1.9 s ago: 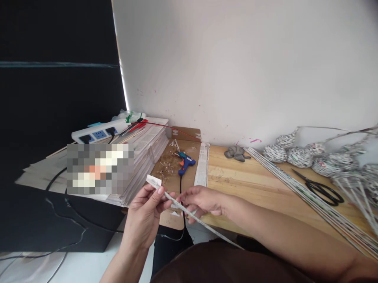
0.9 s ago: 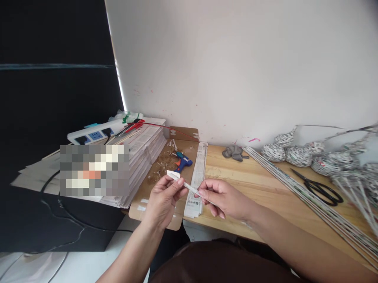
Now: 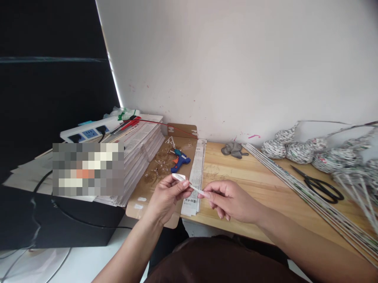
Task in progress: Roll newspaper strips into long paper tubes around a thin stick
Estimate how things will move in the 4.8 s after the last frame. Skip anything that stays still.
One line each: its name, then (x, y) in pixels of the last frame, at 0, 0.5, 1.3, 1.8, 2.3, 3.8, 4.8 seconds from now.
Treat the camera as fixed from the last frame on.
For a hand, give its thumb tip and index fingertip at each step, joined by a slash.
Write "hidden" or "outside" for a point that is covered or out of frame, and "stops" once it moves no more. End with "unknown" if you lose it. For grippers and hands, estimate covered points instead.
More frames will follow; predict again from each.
rolled newspaper tube: (201, 192) (203, 192) (202, 191) (205, 191) (207, 195) (214, 190) (213, 195)
left hand: (188, 182)/(186, 181) (191, 182)/(189, 182) (195, 186)/(196, 181) (188, 182)/(192, 181) (188, 185)/(188, 182) (200, 181)/(199, 185) (205, 192)/(202, 188)
right hand: (205, 193)/(202, 200) (206, 191)/(206, 202) (208, 197)/(211, 205) (212, 196)/(213, 206) (213, 196)/(213, 208) (219, 195)/(219, 197) (218, 199)/(219, 206)

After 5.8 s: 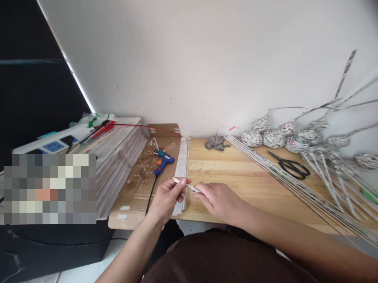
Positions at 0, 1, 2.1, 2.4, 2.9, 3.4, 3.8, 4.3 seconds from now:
rolled newspaper tube: (194, 189) (234, 222) (282, 180) (307, 180) hidden hidden hidden hidden
left hand: (186, 181)/(189, 182) (192, 187)/(194, 187) (189, 179)/(189, 172) (188, 186)/(187, 182) (191, 190)/(187, 194) (194, 190)/(189, 195) (189, 187)/(187, 193) (188, 189)/(187, 187)
right hand: (196, 197)/(198, 196) (200, 191)/(200, 206) (252, 168)/(246, 170) (270, 157)/(263, 153) (257, 156)/(259, 156) (256, 153)/(258, 154) (249, 151)/(249, 151) (243, 154)/(243, 153)

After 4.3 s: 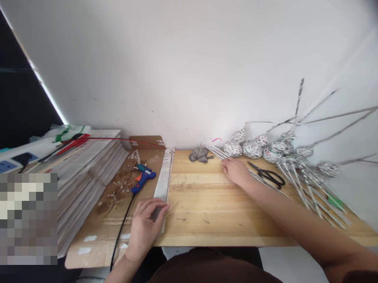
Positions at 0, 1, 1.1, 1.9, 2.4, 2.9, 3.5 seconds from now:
flat newspaper strip: hidden hidden hidden (163, 186) (174, 176) (174, 187) (185, 182)
left hand: (166, 209)/(166, 207) (169, 212)/(167, 203) (169, 213)/(168, 203) (157, 200)/(156, 197) (173, 199)/(172, 200) (185, 208)/(184, 208) (184, 213)/(185, 212)
right hand: (224, 166)/(225, 164) (204, 169)/(202, 174) (200, 171)/(196, 174) (188, 180)/(185, 182) (180, 181)/(177, 187) (179, 190)/(180, 196) (184, 179)/(186, 184)

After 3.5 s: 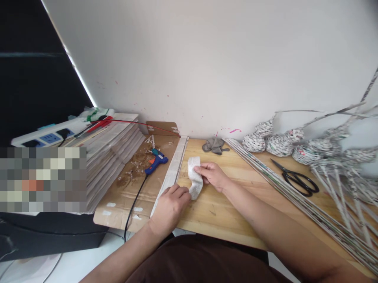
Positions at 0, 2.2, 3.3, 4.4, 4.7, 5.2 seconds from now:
flat newspaper strip: (194, 171) (157, 219) (180, 214) (204, 198) (206, 194) (203, 200)
left hand: (191, 200)/(192, 200) (116, 162)/(114, 155) (193, 155)/(199, 142) (181, 145)/(190, 145) (186, 148)/(190, 146) (187, 149)/(189, 146)

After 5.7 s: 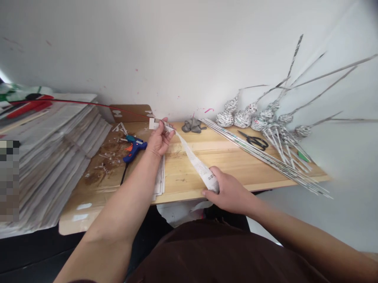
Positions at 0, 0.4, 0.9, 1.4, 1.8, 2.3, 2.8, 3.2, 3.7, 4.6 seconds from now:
flat newspaper strip: (200, 167) (211, 158) (200, 145) (207, 131) (204, 131) (191, 159) (196, 180) (192, 180) (188, 174) (182, 168)
left hand: (162, 121)/(166, 119) (162, 112)/(169, 111) (147, 61)/(161, 68) (157, 64)/(164, 66) (152, 71)/(160, 71) (138, 59)/(165, 74) (191, 109)/(216, 122) (194, 133)/(197, 137) (185, 130)/(189, 132) (186, 129)/(188, 131)
right hand: (206, 191)/(208, 176) (223, 181)/(214, 168) (216, 181)/(205, 174) (214, 168)/(203, 163) (212, 169)/(201, 163) (208, 180)/(191, 180) (202, 201)/(191, 181) (192, 187)/(201, 197) (199, 131)/(197, 124) (188, 119)/(187, 123)

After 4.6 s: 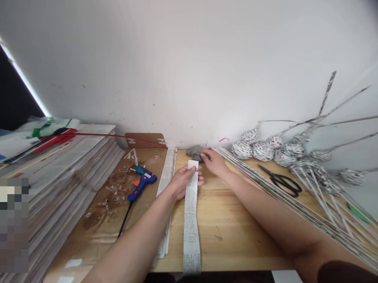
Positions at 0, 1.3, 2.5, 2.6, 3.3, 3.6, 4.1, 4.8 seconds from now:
flat newspaper strip: (191, 219) (196, 221) stops
left hand: (198, 167)/(200, 168) (203, 173)/(205, 180) (206, 176)/(208, 181) (206, 176)/(208, 181) (204, 175)/(205, 180) (206, 176)/(208, 181) stops
right hand: (200, 153)/(199, 155) (206, 169)/(201, 173) (204, 172)/(202, 178) (203, 172)/(201, 177) (207, 169)/(201, 171) (205, 172)/(201, 177) stops

